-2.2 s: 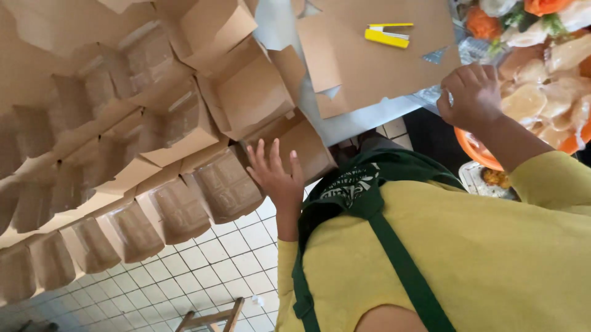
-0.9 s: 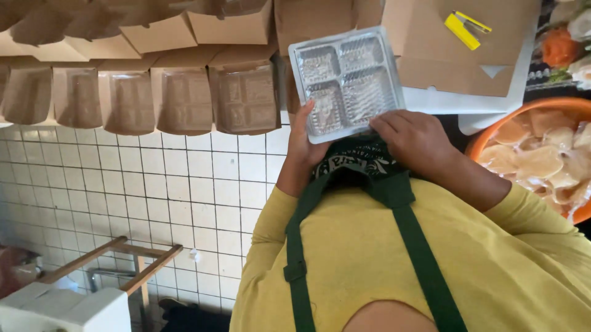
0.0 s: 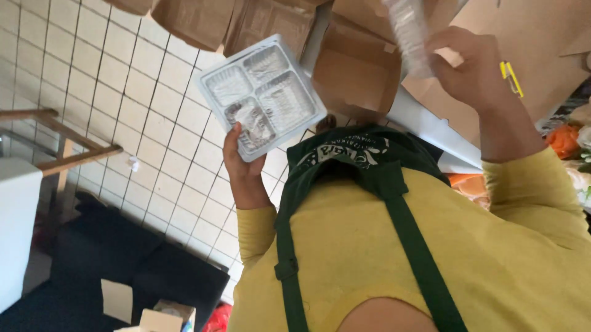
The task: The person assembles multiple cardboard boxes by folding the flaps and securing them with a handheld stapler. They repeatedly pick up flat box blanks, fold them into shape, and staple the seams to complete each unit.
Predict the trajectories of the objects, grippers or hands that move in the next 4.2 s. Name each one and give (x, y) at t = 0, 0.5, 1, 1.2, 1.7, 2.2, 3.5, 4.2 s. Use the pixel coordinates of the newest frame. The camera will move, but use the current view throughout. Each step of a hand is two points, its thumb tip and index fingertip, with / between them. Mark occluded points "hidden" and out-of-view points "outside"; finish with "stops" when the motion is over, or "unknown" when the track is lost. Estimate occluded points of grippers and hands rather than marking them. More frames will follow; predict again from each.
stack of clear plastic trays: (261, 97) (246, 127) (243, 127) (241, 126) (245, 117) (284, 73) (350, 77) (315, 87)
clear plastic tray: (407, 35) (350, 73) (344, 83) (348, 78) (338, 65) (364, 68) stops
clear plastic tray: hidden hidden hidden hidden hidden hidden (396, 48) outside
brown cardboard box: (356, 72) (356, 72) (347, 81) (349, 77) (341, 64) (366, 69) stops
left hand: (242, 126)/(247, 102) (228, 155)/(231, 132) (225, 154)/(229, 132) (225, 151)/(230, 129) (227, 145)/(232, 122) (258, 99)/(262, 78) (334, 104)/(321, 73) (305, 116)/(296, 94)
right hand: (434, 52)/(435, 49) (370, 90)/(367, 74) (348, 108)/(343, 84) (342, 127)/(342, 103) (323, 114)/(321, 101) (327, 114)/(316, 105) (428, 46)/(422, 41) (423, 10)/(405, 17)

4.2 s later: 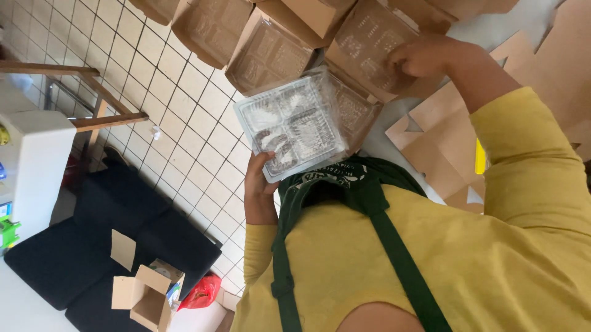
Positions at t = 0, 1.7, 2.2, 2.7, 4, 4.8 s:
yellow stapler: (480, 155) (480, 155) (480, 155) (457, 162) hidden hidden
stack of clear plastic trays: (289, 127) (279, 117) (289, 92) (295, 78) (311, 104) (370, 235)
clear plastic tray: (374, 46) (390, 34) stops
stack of flat cardboard blanks: (499, 120) (499, 120) (499, 120) (476, 140) hidden hidden
left hand: (272, 154)/(273, 129) (277, 135)/(260, 120) (268, 106)/(273, 95) (280, 101)/(269, 83) (282, 115)/(294, 100) (356, 225)/(370, 219)
right hand: (410, 70)/(394, 72) outside (505, 130)/(559, 111) (447, 166)/(461, 161) unknown

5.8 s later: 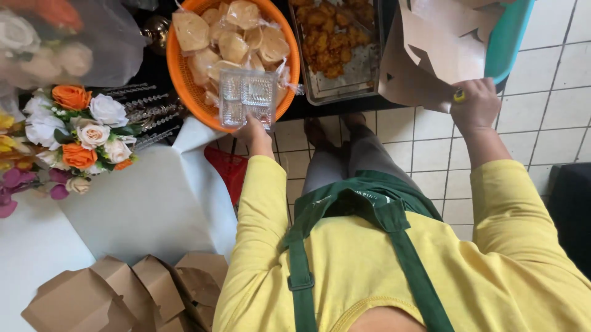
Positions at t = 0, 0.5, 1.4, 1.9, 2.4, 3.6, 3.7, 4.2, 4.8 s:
yellow stapler: (459, 96) (589, 147) (338, 179) (285, 243) (289, 222) (277, 243) (277, 244) (247, 235) (231, 207)
stack of clear plastic trays: (248, 100) (251, 126) stops
stack of flat cardboard blanks: (443, 51) (440, 26) stops
brown cardboard box: hidden (451, 86) (303, 157) (263, 206) (242, 247) (263, 220) (264, 219) (268, 214) (222, 216)
left hand: (249, 112)/(237, 127) (338, 125)/(282, 61) (318, 141)/(308, 131) (278, 179)/(284, 158) (246, 256)/(232, 272) (243, 215)/(241, 226) (249, 216)/(245, 222) (255, 225)/(253, 215) (260, 226)/(256, 224)
right hand: (456, 94)/(455, 92) (547, 115)/(541, 122) (335, 157)/(310, 156) (281, 216)/(254, 226) (300, 220)/(290, 215) (287, 227)/(271, 227) (289, 227)/(272, 229) (240, 208)/(239, 207) (218, 198)/(240, 188)

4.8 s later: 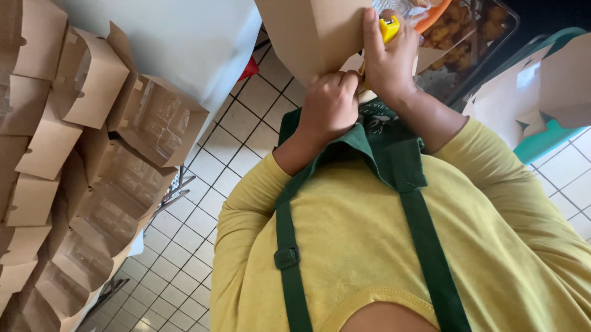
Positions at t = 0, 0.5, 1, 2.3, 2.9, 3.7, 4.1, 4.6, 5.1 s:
yellow stapler: (386, 31) (499, 43) (396, 84) (464, 46) (418, 32) (450, 82) (442, 61) (390, 100) (380, 111)
brown cardboard box: (332, 41) (356, 70) (349, 44) (363, 50) (356, 35) (370, 68) (374, 58) (361, 78) (367, 86)
left hand: (356, 89)/(356, 84) (327, 88)/(343, 78) (363, 103)/(369, 97) (365, 90)/(376, 63) (369, 92)/(389, 70) (295, 79)/(294, 62) (332, 88)/(326, 43) (309, 114)/(295, 124) (332, 102)/(320, 90)
right hand: (369, 13)/(381, 33) (468, 35)/(476, 16) (381, 95)/(380, 80) (467, 14)/(461, 19) (400, 15)/(400, 37) (426, 106)/(427, 81) (411, 80)/(414, 53) (382, 122)/(359, 85) (363, 120)/(358, 103)

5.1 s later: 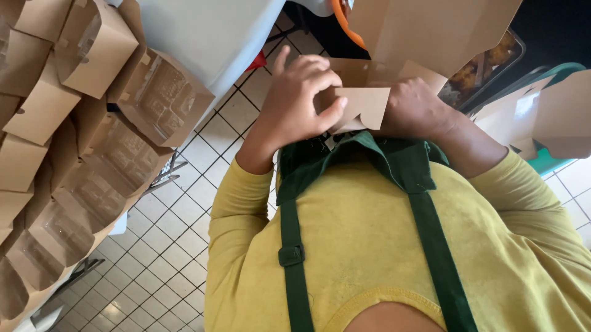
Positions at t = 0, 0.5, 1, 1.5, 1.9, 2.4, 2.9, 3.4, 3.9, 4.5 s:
yellow stapler: (388, 111) (378, 120) (387, 100) (377, 103) (373, 110) (386, 114) (430, 57) (396, 70) (426, 62) (408, 48)
brown cardboard box: (379, 83) (370, 75) (371, 72) (375, 68) (371, 75) (373, 62) (372, 69) (356, 60) (354, 58) (348, 57)
left hand: (345, 93)/(335, 80) (355, 83)/(349, 94) (341, 98)/(369, 84) (367, 105)/(355, 78) (335, 58)/(326, 63) (351, 95)/(354, 79) (358, 100)/(359, 87) (354, 101)/(362, 90) (356, 100)/(361, 67) (359, 107)/(371, 81)
right hand: (369, 118)/(367, 101) (367, 122)/(366, 98) (389, 106)/(371, 75) (372, 110)/(372, 82) (376, 109)/(365, 92) (379, 103)/(369, 87) (407, 74)/(410, 35) (378, 80)/(386, 70) (392, 84)/(387, 63) (402, 28)/(395, 41)

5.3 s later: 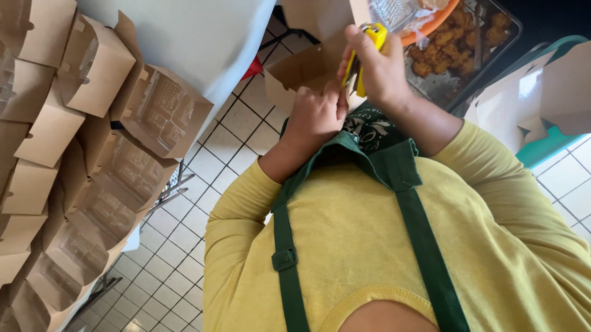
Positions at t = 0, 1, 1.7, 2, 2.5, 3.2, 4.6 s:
yellow stapler: (364, 55) (424, 6) outside (343, 11) (274, 24) (221, 35) outside
stack of clear plastic trays: (399, 13) (399, 13) (399, 13) (399, 13) (399, 13) (399, 13) (265, 94)
brown cardboard box: (319, 60) (342, 41) (297, 73) (242, 88) (237, 14) (180, 54) (152, 44)
left hand: (343, 100)/(339, 96) (355, 104)/(345, 85) (254, 32)/(276, 55) (227, 61)/(220, 49) (204, 133)/(179, 128) (206, 141)/(196, 136) (216, 92)/(218, 85)
right hand: (354, 28)/(350, 52) (401, 4)/outside outside (320, 6)/(317, 5) outside (211, 46)/(225, 28) (230, 17)/(223, 2)

